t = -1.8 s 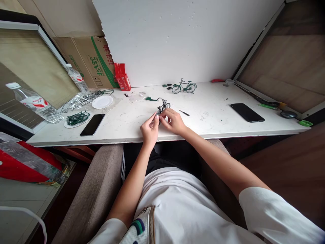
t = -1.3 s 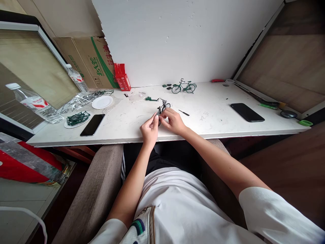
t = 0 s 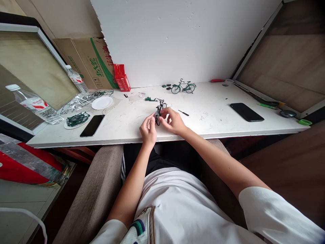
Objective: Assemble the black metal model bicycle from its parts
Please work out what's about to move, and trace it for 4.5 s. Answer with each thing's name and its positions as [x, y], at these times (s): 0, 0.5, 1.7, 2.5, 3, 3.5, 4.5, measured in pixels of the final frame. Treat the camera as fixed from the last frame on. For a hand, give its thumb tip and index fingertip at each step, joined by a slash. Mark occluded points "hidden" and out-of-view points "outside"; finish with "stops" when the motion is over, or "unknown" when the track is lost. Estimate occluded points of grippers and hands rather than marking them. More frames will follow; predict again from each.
black model bicycle: [160, 111] [159, 110] [154, 111] [149, 109] [136, 108] [138, 109] [139, 109]
left hand: [153, 117]/[156, 114] [151, 116]/[151, 113] [151, 115]/[142, 115] [150, 114]/[153, 114] [142, 113]/[140, 114] [147, 112]/[142, 115] [147, 112]/[143, 114]
right hand: [159, 119]/[161, 114] [157, 123]/[161, 111] [154, 131]/[159, 112] [155, 127]/[157, 108] [175, 103]/[172, 103] [168, 109]/[169, 110] [167, 109]/[166, 111]

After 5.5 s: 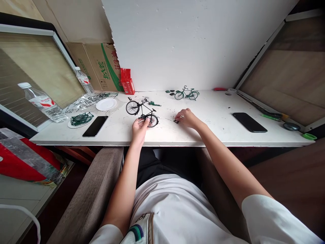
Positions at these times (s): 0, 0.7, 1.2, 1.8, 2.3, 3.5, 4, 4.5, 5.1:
black model bicycle: [142, 113] [142, 113] [142, 113] [140, 113] [135, 113] [138, 112] [141, 112] stops
left hand: [150, 118]/[145, 119] [150, 118]/[145, 119] [150, 118]/[145, 120] [148, 117]/[143, 119] [142, 116]/[139, 120] [145, 117]/[141, 119] [150, 119]/[144, 118] stops
right hand: [178, 118]/[175, 120] [180, 113]/[178, 113] [180, 116]/[175, 117] [179, 116]/[175, 117] [184, 116]/[179, 115] [179, 118]/[177, 119] [168, 117]/[169, 121] [158, 128]/[163, 132] [158, 129]/[162, 132]

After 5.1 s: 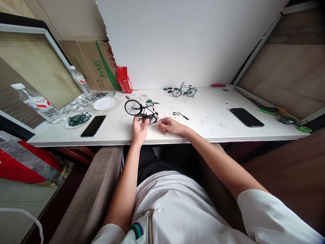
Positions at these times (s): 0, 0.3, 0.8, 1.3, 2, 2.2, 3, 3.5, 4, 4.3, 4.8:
black model bicycle: [142, 111] [142, 111] [142, 111] [142, 116] stops
left hand: [148, 118]/[143, 114] [148, 119]/[143, 114] [149, 119]/[143, 114] [153, 121]/[146, 116] [155, 122]/[147, 117] stops
right hand: [156, 127]/[160, 129] [156, 127]/[159, 130] [156, 124]/[160, 128] [159, 116]/[162, 121] [159, 117]/[159, 122] [158, 120]/[158, 122] [157, 120]/[165, 117] [157, 120]/[166, 115] [158, 121]/[164, 114] [157, 121]/[160, 114] [157, 121]/[156, 115]

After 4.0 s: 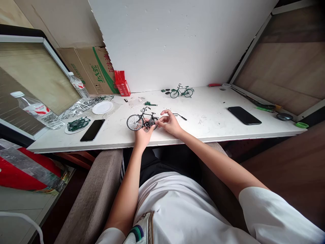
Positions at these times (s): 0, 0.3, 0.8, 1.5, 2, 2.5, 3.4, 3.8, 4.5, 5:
right hand: [156, 123]/[162, 115] [155, 123]/[158, 115] [155, 123]/[154, 117] [156, 121]/[158, 114] [156, 122]/[160, 113] [156, 122]/[156, 115] [158, 121]/[156, 118] [158, 122]/[156, 118] [159, 117]/[157, 120] [159, 116]/[157, 119]

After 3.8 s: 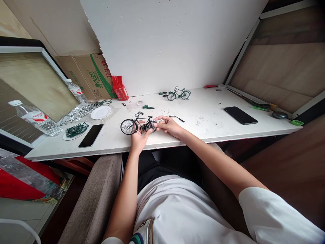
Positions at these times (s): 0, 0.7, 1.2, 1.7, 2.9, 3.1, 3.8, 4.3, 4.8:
right hand: [155, 125]/[154, 121] [157, 120]/[155, 123] [156, 119]/[155, 122] [155, 121]/[153, 123] [153, 126]/[151, 127] [153, 125]/[151, 125] [152, 128]/[153, 127] [152, 128]/[153, 127] [152, 128]/[151, 124]

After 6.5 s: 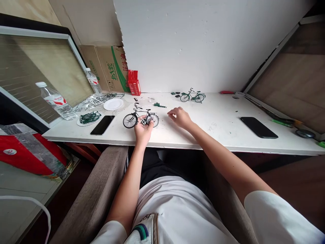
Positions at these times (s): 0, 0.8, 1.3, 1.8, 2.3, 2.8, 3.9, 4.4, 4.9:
black model bicycle: [141, 119] [158, 119] [154, 118] [153, 118] [153, 118] [154, 119] [156, 121] [155, 121] [153, 120]
left hand: [154, 121]/[146, 117] [168, 120]/[161, 117] [165, 120]/[159, 117] [165, 120]/[159, 117] [166, 121]/[161, 117] [167, 122]/[162, 117] [167, 122]/[164, 117] [167, 122]/[163, 116] [165, 121]/[160, 118]
right hand: [170, 115]/[168, 116] [181, 118]/[179, 119] [171, 114]/[171, 116] [168, 120]/[168, 121] [167, 120]/[170, 124] [168, 121]/[168, 124] [168, 121]/[169, 126] [168, 121]/[169, 125] [167, 120]/[167, 122]

